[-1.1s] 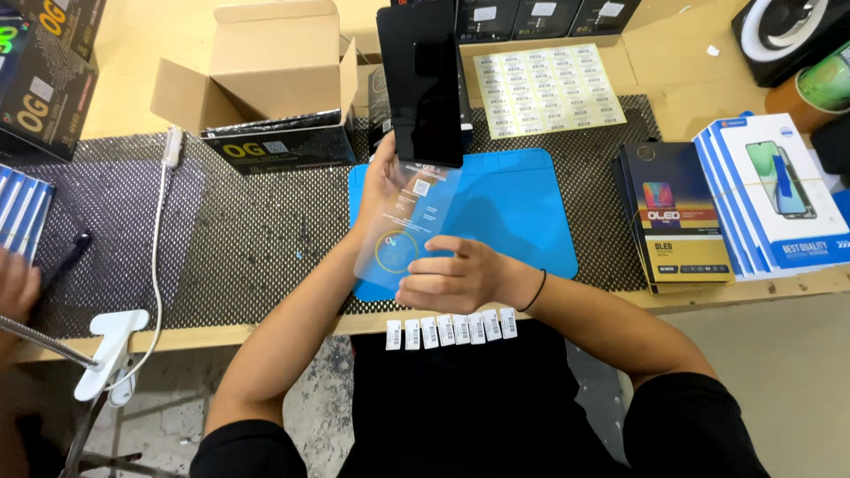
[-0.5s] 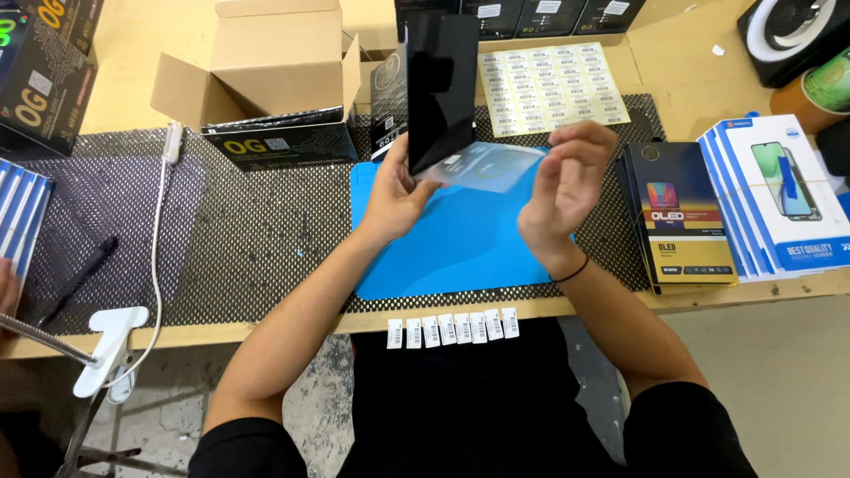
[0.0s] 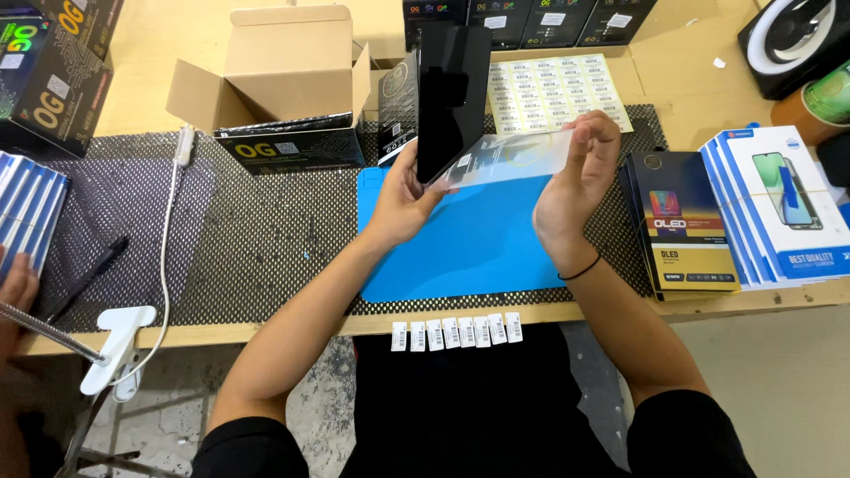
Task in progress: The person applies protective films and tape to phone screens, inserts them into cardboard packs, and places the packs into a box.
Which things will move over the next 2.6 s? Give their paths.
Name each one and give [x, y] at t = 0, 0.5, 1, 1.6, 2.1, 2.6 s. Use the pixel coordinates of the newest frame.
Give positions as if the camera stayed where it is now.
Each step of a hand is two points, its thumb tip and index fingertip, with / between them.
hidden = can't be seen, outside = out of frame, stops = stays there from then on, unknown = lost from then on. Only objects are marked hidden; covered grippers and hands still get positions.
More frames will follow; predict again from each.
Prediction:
black phone screen: [450, 98] [480, 123] [490, 136] [494, 144] [495, 147] [491, 158]
left hand: [451, 176]/[443, 131] [463, 195]/[461, 155] [466, 202]/[471, 167] [465, 205]/[472, 173] [467, 208]/[474, 176] [471, 217]/[473, 192]
right hand: [586, 131]/[578, 134] [562, 143]/[564, 142] [558, 137]/[561, 136] [569, 114]/[569, 120] [567, 108]/[571, 116] [554, 109]/[557, 119]

